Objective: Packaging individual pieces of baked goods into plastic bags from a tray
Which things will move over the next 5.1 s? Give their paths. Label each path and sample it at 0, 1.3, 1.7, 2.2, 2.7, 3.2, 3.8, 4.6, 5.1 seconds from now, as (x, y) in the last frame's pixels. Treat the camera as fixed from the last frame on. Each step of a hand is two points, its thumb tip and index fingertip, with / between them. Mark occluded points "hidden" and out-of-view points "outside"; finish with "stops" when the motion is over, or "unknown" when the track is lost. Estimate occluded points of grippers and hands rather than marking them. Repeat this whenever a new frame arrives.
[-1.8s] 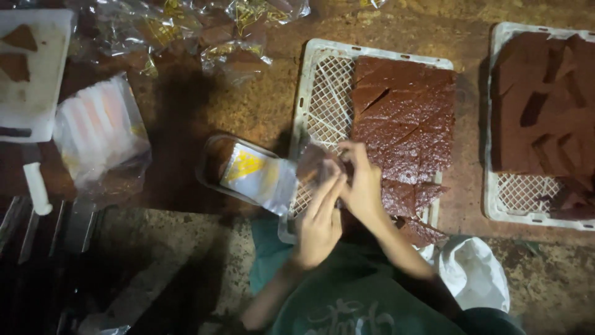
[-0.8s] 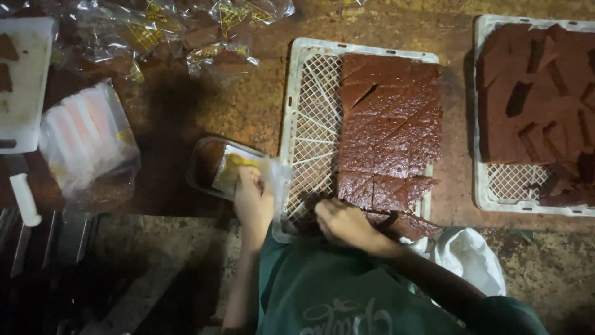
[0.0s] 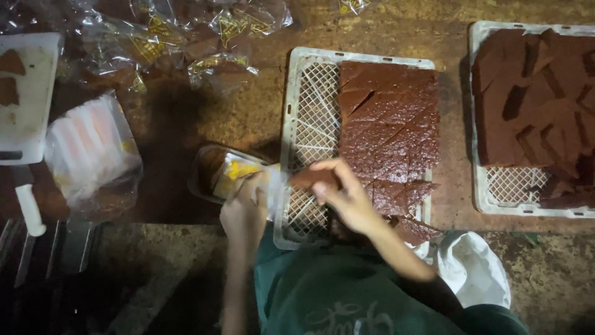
brown cake wedge: hidden hidden hidden hidden (350, 233) (341, 204) (315, 173) hidden hidden
clear plastic bag with yellow print: hidden (248, 178) (248, 178) (248, 178) (247, 178) (244, 179) (302, 168) hidden hidden
brown cake wedge: hidden hidden hidden hidden hidden hidden hidden (355, 190) (332, 172)
left hand: (260, 190)/(259, 175) (273, 191)/(274, 183) (278, 185)/(261, 181) (268, 183)/(264, 184) (257, 192)/(258, 195) (275, 196)/(279, 176) (320, 195)/(334, 179) (271, 185)/(252, 205) (278, 183)/(256, 205)
right hand: (316, 184)/(315, 166) (339, 208)/(344, 187) (332, 224)/(347, 202) (365, 231)/(386, 201) (335, 250)/(332, 240) (349, 200)/(338, 185) (332, 189)/(332, 179) (333, 219)/(347, 198) (333, 182)/(341, 182)

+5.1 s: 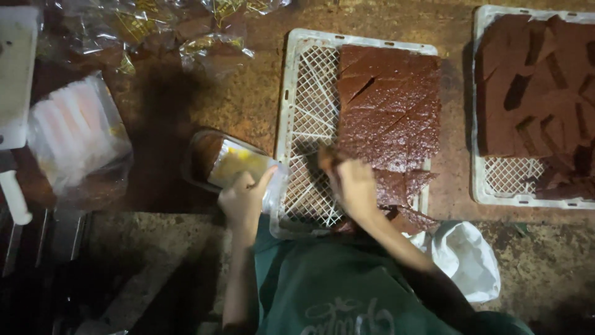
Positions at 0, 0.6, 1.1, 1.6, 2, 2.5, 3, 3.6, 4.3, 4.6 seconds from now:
brown cake wedge: (329, 160) (329, 163) (333, 160) (334, 160) (335, 159) (336, 155) (335, 147) (280, 176) (487, 45) hidden
clear plastic bag with yellow print: (244, 167) (243, 167) (244, 170) (244, 169) (248, 168) (242, 168) (237, 164) (237, 164) (478, 41) hidden
left hand: (274, 171)/(251, 193) (262, 186)/(259, 177) (265, 176)/(255, 176) (269, 193)/(259, 183) (253, 172)/(241, 185) (250, 183)/(250, 176) (239, 173)/(240, 184) (261, 176)/(254, 151) (269, 138)/(244, 140) (256, 146)/(248, 160)
right hand: (330, 170)/(338, 171) (324, 172)/(345, 170) (331, 166)/(350, 165) (333, 162)/(351, 161) (333, 161)/(352, 160) (344, 155)/(358, 151) (347, 144)/(357, 142) (282, 194)/(283, 178) (407, 125)/(472, 78) (326, 184)/(338, 154)

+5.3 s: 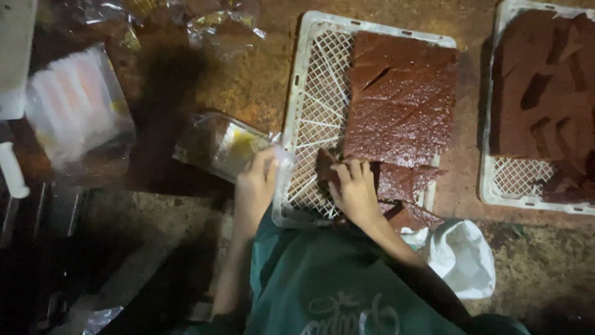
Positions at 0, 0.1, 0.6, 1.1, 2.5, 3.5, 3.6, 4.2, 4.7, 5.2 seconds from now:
brown cake wedge: (327, 167) (329, 167) (325, 169) (302, 164) hidden hidden hidden hidden hidden hidden
clear plastic bag with yellow print: (197, 141) (197, 141) (197, 141) (197, 141) (192, 143) (273, 129) (267, 128) hidden hidden hidden
brown cake wedge: hidden hidden hidden hidden hidden hidden hidden (352, 139) (362, 133) (342, 140)
clear plastic bag with yellow print: hidden hidden hidden hidden hidden hidden hidden (251, 158) (247, 155) (240, 153)
left hand: (276, 163)/(273, 158) (271, 156)/(274, 152) (264, 163)/(262, 161) (275, 168)/(272, 151) (192, 153)/(186, 160) (302, 188)/(284, 150) (293, 183)/(288, 154) (258, 144)/(243, 149) (265, 159)/(259, 157) (244, 162)/(254, 159)
right hand: (334, 186)/(335, 169) (332, 184)/(338, 168) (323, 190)/(334, 171) (313, 176)/(319, 149) (327, 150)/(341, 112) (278, 139)/(275, 126) (275, 140)/(266, 130) (330, 161)/(339, 142) (362, 139)/(373, 138) (348, 145)/(363, 142)

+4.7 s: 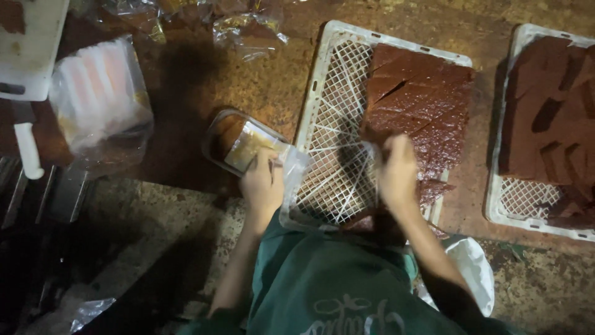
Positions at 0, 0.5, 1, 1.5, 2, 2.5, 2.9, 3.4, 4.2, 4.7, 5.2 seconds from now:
brown cake wedge: (376, 141) (358, 147) (305, 173) (364, 166) hidden hidden hidden hidden hidden hidden hidden
clear plastic bag with yellow print: (263, 154) (257, 152) (260, 147) (360, 171) hidden hidden hidden hidden hidden hidden hidden
brown cake wedge: hidden (346, 167) (346, 167) (345, 162) (344, 159) (350, 162) (357, 163) (358, 149) (346, 153) hidden hidden
clear plastic bag with yellow print: hidden hidden hidden (264, 156) (266, 153) (268, 155) (264, 154) (260, 156) (328, 144) hidden hidden
left hand: (280, 160)/(275, 157) (261, 161)/(271, 159) (291, 180)/(297, 140) (330, 187)/(328, 172) (283, 154)/(261, 144) (280, 152)/(268, 142) (290, 153)/(271, 164) (274, 166)/(273, 163) (341, 176)/(362, 160) (293, 166)/(282, 180) (279, 164)/(271, 157)
right hand: (376, 148)/(387, 147) (364, 152)/(378, 150) (312, 193)/(306, 175) (370, 166)/(366, 160) (340, 178)/(350, 156) (346, 180)/(355, 159) (353, 181)/(361, 161) (364, 155)/(373, 146) (356, 169)/(366, 155) (408, 115)/(433, 88) (375, 133)/(386, 131)

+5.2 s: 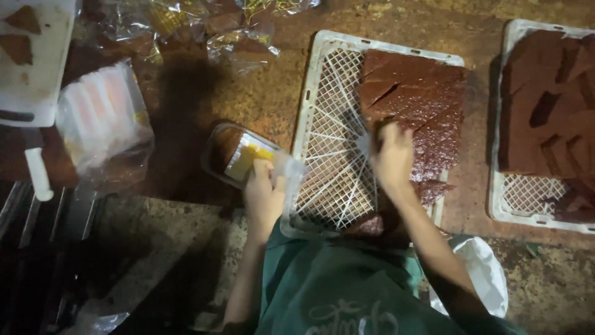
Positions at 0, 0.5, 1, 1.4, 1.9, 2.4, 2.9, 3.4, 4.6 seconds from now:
brown cake wedge: (379, 135) (302, 175) (320, 172) (331, 175) (468, 106) hidden hidden hidden hidden
clear plastic bag with yellow print: (260, 162) (256, 161) (287, 153) (315, 154) (462, 100) hidden hidden hidden hidden
brown cake wedge: hidden (374, 152) (374, 152) (374, 152) (374, 152) (368, 148) (348, 152) (348, 141) (338, 155)
clear plastic bag with yellow print: hidden hidden hidden (264, 168) (264, 168) (261, 164) (261, 164) (249, 171) (335, 160)
left hand: (277, 175)/(268, 168) (283, 181)/(282, 164) (326, 186)/(337, 164) (338, 183)/(350, 165) (306, 174)/(303, 163) (270, 169)/(272, 175) (267, 179)/(277, 176) (269, 187)/(269, 183) (358, 201)/(377, 185)
right hand: (372, 138)/(382, 136) (305, 192)/(311, 173) (335, 179)/(339, 169) (338, 192)/(346, 190) (454, 125)/(525, 83) (357, 154)/(366, 142) (353, 158)/(366, 144) (355, 149)/(367, 135) (347, 161)/(349, 132)

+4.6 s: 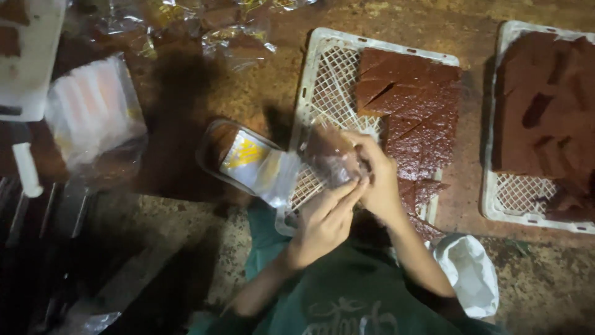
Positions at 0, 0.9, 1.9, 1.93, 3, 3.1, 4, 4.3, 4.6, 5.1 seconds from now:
brown cake wedge: hidden (369, 100) (328, 152) (319, 163) hidden hidden hidden hidden hidden hidden
brown cake wedge: hidden hidden hidden hidden (340, 169) (340, 169) (273, 169) (300, 161) (326, 137) hidden
clear plastic bag with yellow print: hidden hidden hidden hidden (249, 162) (250, 160) (244, 157) (265, 145) (326, 148) hidden
left hand: (352, 199)/(371, 184) (285, 154)/(270, 158) (255, 174)/(262, 171) (258, 174)/(264, 169) (284, 170)/(274, 156) (276, 181)/(274, 176) (263, 168)/(262, 156) (288, 177)/(295, 151) (342, 200)/(359, 179) (282, 173)/(280, 181)
right hand: (342, 159)/(344, 129) (351, 118)/(367, 94) (333, 161)/(351, 152) (324, 171)/(340, 159) (410, 113)/(473, 74) (374, 134)/(390, 101) (283, 181)/(276, 177) (296, 171)/(300, 162) (330, 145)/(344, 129) (382, 60)/(400, 30)

